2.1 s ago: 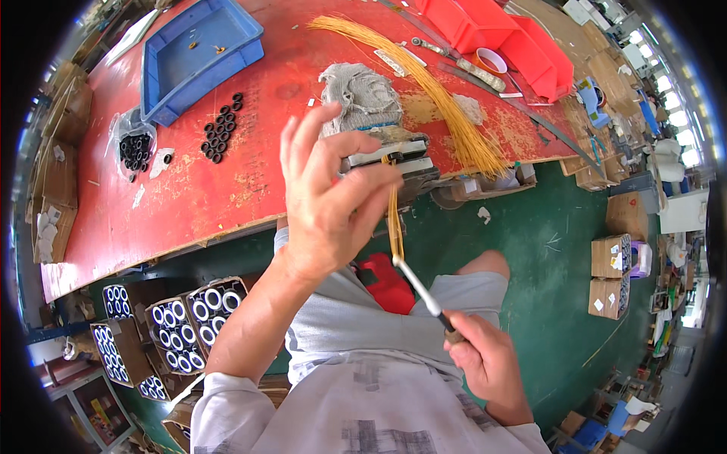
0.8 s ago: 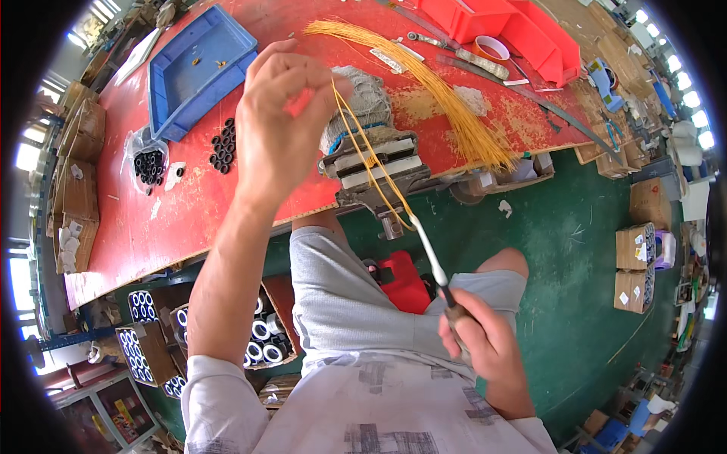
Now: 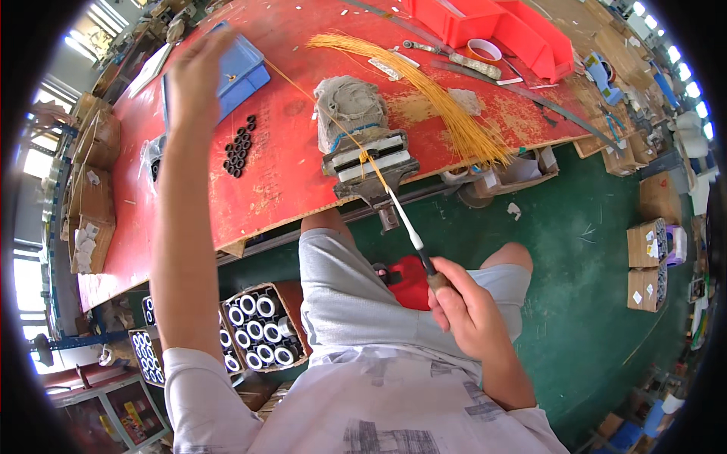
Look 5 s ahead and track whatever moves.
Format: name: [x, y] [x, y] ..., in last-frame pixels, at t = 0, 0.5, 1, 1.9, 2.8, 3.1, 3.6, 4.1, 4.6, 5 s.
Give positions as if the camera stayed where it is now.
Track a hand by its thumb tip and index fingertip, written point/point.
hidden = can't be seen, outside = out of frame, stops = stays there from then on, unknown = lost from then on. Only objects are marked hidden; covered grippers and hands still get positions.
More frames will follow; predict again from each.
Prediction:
hook tool with white shaft and wooden handle: [423, 253] [434, 305] [403, 235] [423, 270] [411, 271] [404, 268] [396, 253] [380, 238] [399, 269] [380, 238]
single yellow wire strand: [329, 117] [376, 200] [359, 119] [389, 192] [369, 186] [370, 115] [351, 128] [365, 124] [362, 187] [388, 111]
left hand: [224, 32]/[233, 27] [345, 141]/[359, 130] [331, 51]/[335, 41] [376, 183]/[389, 166] [347, 123]/[341, 97] [366, 74]/[362, 65] [335, 90]/[322, 75] [369, 60]/[371, 53] [385, 130]/[388, 94] [382, 80]/[378, 77]
right hand: [440, 294]/[431, 264] [454, 335]/[443, 306] [417, 262]/[398, 243] [438, 310]/[427, 280] [428, 308]/[413, 280] [421, 301]/[403, 279] [414, 292]/[395, 269] [395, 267]/[370, 250] [422, 307]/[398, 288] [397, 267]/[370, 248]

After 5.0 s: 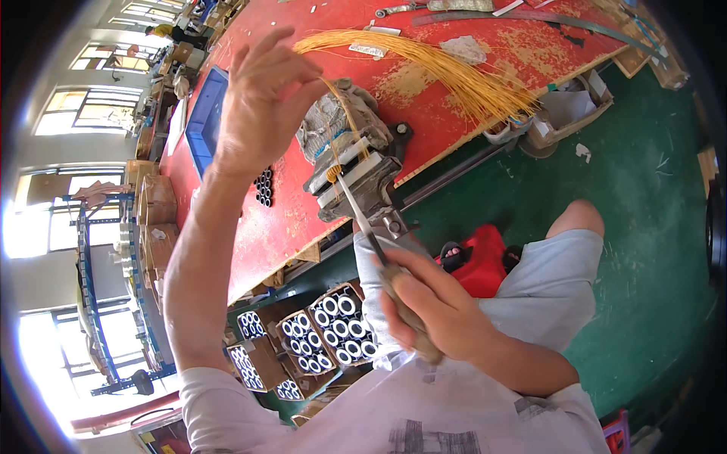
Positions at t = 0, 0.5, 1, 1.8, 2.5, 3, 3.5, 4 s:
hook tool with white shaft and wooden handle: [379, 254] [410, 285] [339, 242] [386, 278] [350, 249] [417, 309] [411, 317] [434, 273]
single yellow wire strand: [345, 111] [347, 204] [325, 132] [313, 151] [326, 136] [368, 197] [394, 143] [390, 143]
left hand: [321, 83]/[315, 83] [304, 118]/[289, 82] [312, 103]/[307, 99] [299, 122]/[293, 109] [320, 114]/[310, 110] [299, 124]/[292, 99] [365, 138]/[366, 130] [336, 163]/[319, 158]
right hand: [400, 284]/[374, 264] [440, 323]/[407, 305] [347, 260]/[324, 245] [411, 306]/[378, 295] [353, 266]/[328, 257] [449, 329]/[409, 326] [439, 345]/[404, 340] [448, 285]/[426, 282]

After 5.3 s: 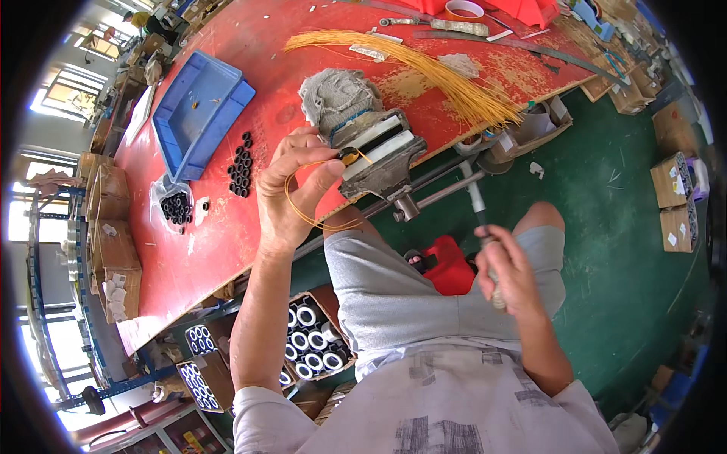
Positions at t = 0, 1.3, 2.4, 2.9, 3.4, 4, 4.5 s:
hook tool with white shaft and wooden handle: [482, 220] [393, 288] [470, 291] [432, 205] [466, 274] [416, 201] [462, 269]
single yellow wire strand: [293, 204] [295, 203] [324, 137] [357, 120] [389, 193] [365, 134] [375, 186]
steel vise handle bar: [441, 194] [368, 238] [381, 225] stops
left hand: [344, 172]/[337, 157] [347, 173]/[340, 157] [311, 130]/[311, 128] [337, 101]/[339, 100] [368, 187]/[352, 169] [349, 115]/[344, 112] [340, 170]/[333, 155]
right hand: [483, 252]/[470, 241] [407, 310]/[401, 282] [476, 317]/[467, 292] [444, 240]/[441, 210] [466, 309]/[468, 273] [428, 239]/[418, 209] [464, 303]/[462, 270]

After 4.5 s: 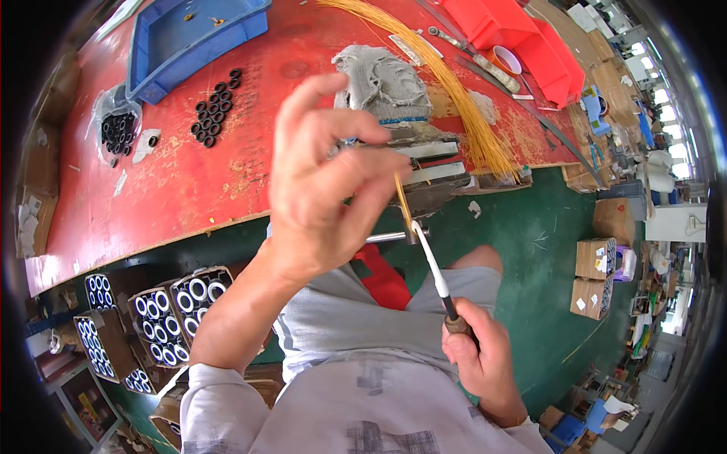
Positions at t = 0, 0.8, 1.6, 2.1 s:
hook tool with white shaft and wooden handle: [448, 303] [442, 290] [429, 274] [407, 251]
single yellow wire strand: [403, 202] [414, 201] [398, 181] [389, 144]
left hand: [382, 172]/[389, 154] [390, 184]/[412, 165] [372, 138]/[375, 106] [383, 117]/[377, 108]
right hand: [445, 335]/[447, 303] [450, 324]/[440, 295] [437, 315]/[424, 283] [412, 288]/[390, 261]

